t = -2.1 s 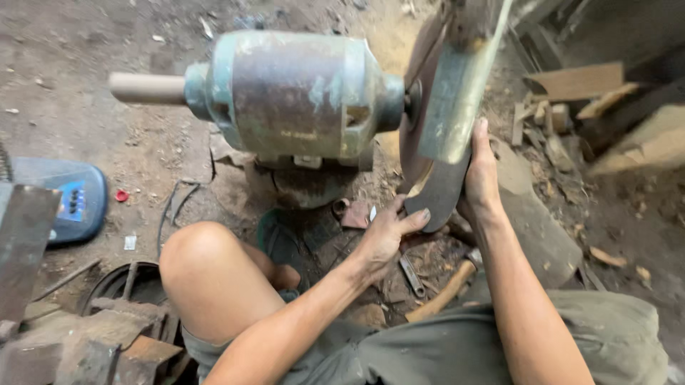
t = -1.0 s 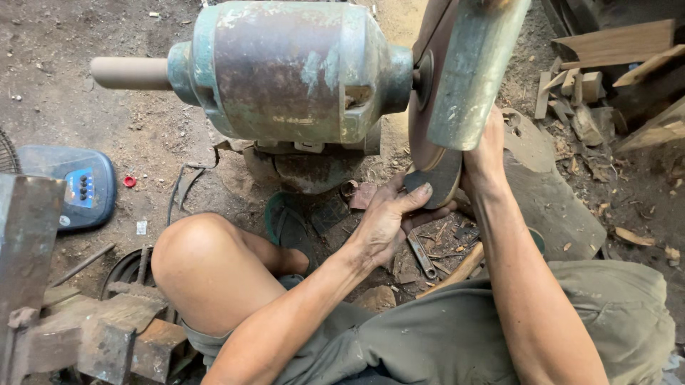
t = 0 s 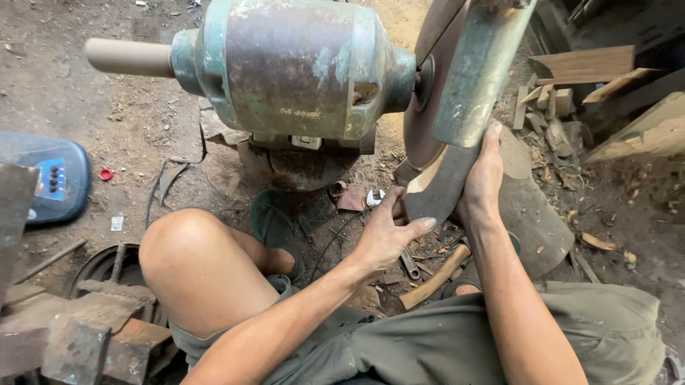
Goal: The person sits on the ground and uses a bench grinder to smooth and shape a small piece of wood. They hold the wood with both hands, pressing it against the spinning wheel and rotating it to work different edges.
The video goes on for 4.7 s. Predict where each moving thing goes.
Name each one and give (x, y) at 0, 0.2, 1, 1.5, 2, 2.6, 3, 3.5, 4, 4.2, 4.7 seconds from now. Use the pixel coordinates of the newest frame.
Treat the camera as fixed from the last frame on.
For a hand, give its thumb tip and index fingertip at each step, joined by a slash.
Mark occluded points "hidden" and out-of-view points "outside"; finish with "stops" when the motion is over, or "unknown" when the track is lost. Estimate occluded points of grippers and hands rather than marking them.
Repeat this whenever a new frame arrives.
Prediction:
curved dark wooden handle blank: (460, 158) (470, 153) (499, 123) (498, 119) (489, 128) (482, 133) (477, 137) (469, 144) (491, 127) (483, 131) (471, 141)
left hand: (432, 222)/(409, 188) (442, 216)/(419, 185) (447, 195)/(439, 173) (445, 190)/(431, 170) (441, 189)/(428, 169) (438, 190)/(428, 175) (437, 194)/(427, 181) (430, 200)/(416, 187) (446, 187)/(430, 167) (444, 185)/(428, 160) (437, 189)/(427, 175)
right hand: (500, 124)/(466, 113) (516, 119)/(473, 111) (540, 99)/(490, 85) (537, 93)/(488, 83) (526, 87)/(479, 81) (519, 91)/(470, 91) (513, 93)/(466, 96) (506, 101)/(463, 102) (523, 85)/(480, 76) (517, 81)/(471, 82) (483, 91)/(464, 89)

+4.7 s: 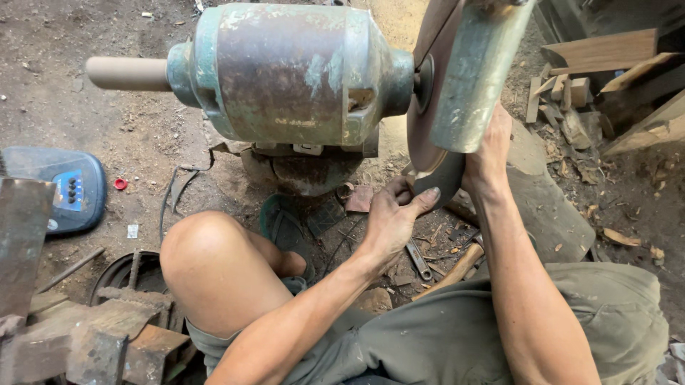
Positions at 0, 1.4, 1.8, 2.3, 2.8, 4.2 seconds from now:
curved dark wooden handle blank: (471, 143) (449, 151) (457, 149) (457, 142) (453, 147) (473, 142)
left hand: (437, 194)/(428, 179) (424, 211)/(416, 201) (433, 204)/(423, 193) (439, 197)/(425, 177) (432, 198)/(427, 181) (445, 189)/(450, 181)
right hand: (481, 91)/(461, 90) (465, 118)/(447, 123) (491, 105)/(451, 102) (470, 88)/(451, 88) (465, 93)/(447, 91) (502, 91)/(480, 81)

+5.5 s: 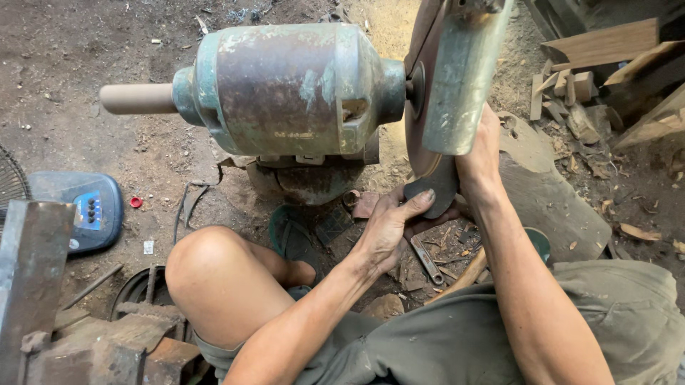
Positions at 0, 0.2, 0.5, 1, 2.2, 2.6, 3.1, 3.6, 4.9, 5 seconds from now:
curved dark wooden handle blank: (456, 148) (452, 148) (445, 152) (440, 165) (451, 149) (447, 151) (439, 168) (455, 186) (438, 177) (439, 179)
left hand: (429, 194)/(439, 187) (429, 195)/(439, 189) (424, 199)/(435, 192) (422, 216)/(434, 213) (428, 191)/(427, 182) (421, 201)/(419, 189) (419, 218)/(418, 205) (434, 252)/(429, 228) (440, 222)/(441, 220) (441, 228)/(445, 224)
right hand: (461, 100)/(445, 98) (460, 101)/(442, 102) (455, 108)/(438, 116) (461, 127)/(443, 120) (469, 101)/(448, 104) (460, 111)/(440, 117) (460, 125)/(436, 126) (485, 141)/(465, 152) (452, 121)/(437, 112) (451, 127)/(437, 121)

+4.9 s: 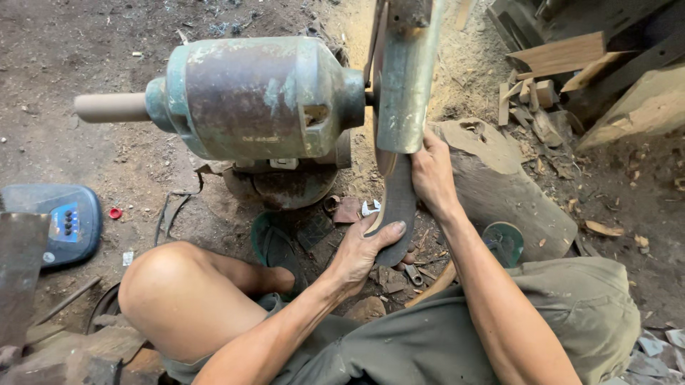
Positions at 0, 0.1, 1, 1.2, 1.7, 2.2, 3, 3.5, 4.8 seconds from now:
curved dark wooden handle blank: (399, 182) (400, 184) (398, 196) (397, 184) (403, 166) (398, 189) (442, 196) (459, 176) (418, 150)
left hand: (399, 224)/(405, 223) (401, 229)/(408, 227) (399, 246)/(405, 242) (399, 231)/(405, 227) (402, 204)/(407, 205) (398, 234)/(405, 233) (409, 273)/(394, 237) (412, 244)/(397, 214) (410, 198)/(399, 194)
right hand: (409, 129)/(398, 121) (409, 134)/(398, 129) (406, 151)/(397, 145) (408, 137)/(396, 141) (407, 119)/(396, 123) (408, 143)/(397, 146) (478, 166)/(466, 150) (502, 170)/(464, 157) (442, 107)/(416, 101)

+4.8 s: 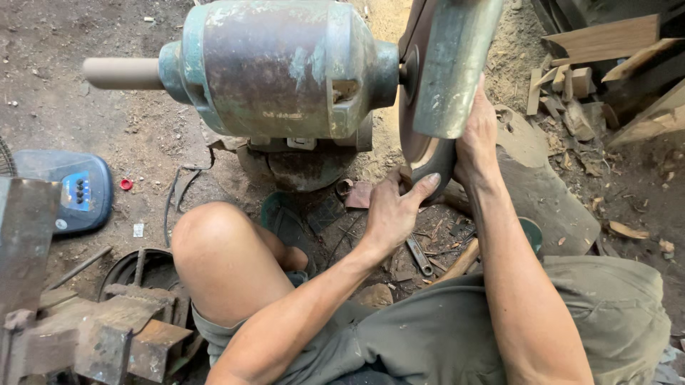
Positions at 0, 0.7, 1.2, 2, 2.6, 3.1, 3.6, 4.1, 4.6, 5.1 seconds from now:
curved dark wooden handle blank: (447, 128) (449, 127) (441, 134) (428, 147) (444, 154) (443, 135) (429, 156) (429, 191) (433, 172) (429, 179)
left hand: (435, 179)/(420, 175) (431, 180)/(418, 176) (423, 182)/(419, 171) (414, 201)/(410, 192) (423, 225)/(406, 215) (429, 187)/(416, 174) (423, 213)/(419, 200) (425, 256)/(405, 231) (429, 231)/(427, 219) (422, 239)/(421, 226)
right hand: (480, 81)/(449, 74) (481, 77)/(440, 75) (458, 91)/(439, 76) (452, 110)/(425, 119) (473, 126)/(435, 131) (459, 89)/(436, 95) (452, 107)/(427, 109) (450, 147)/(425, 162) (452, 125)/(433, 131) (450, 132)/(425, 135)

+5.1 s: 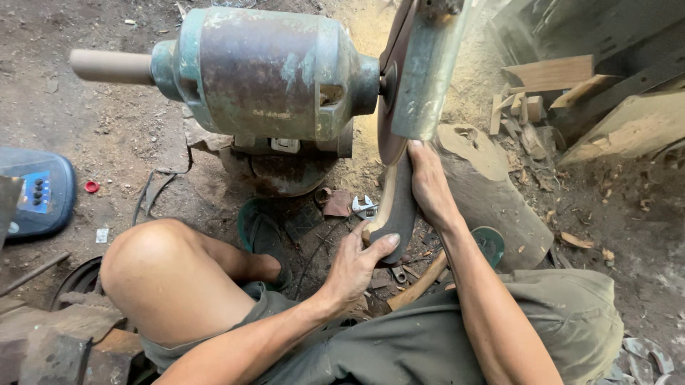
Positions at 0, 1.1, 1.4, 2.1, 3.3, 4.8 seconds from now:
curved dark wooden handle blank: (399, 182) (431, 148) (429, 139) (419, 137) (404, 150) (426, 142)
left hand: (393, 237)/(393, 227) (413, 212)/(404, 204) (408, 187)/(406, 180) (403, 179)/(396, 165) (393, 198)/(384, 184) (400, 188)/(394, 172)
right hand: (418, 139)/(397, 143) (467, 118)/(436, 113) (456, 93)/(422, 91) (430, 95)/(415, 98) (418, 112)/(406, 110) (444, 96)/(421, 94)

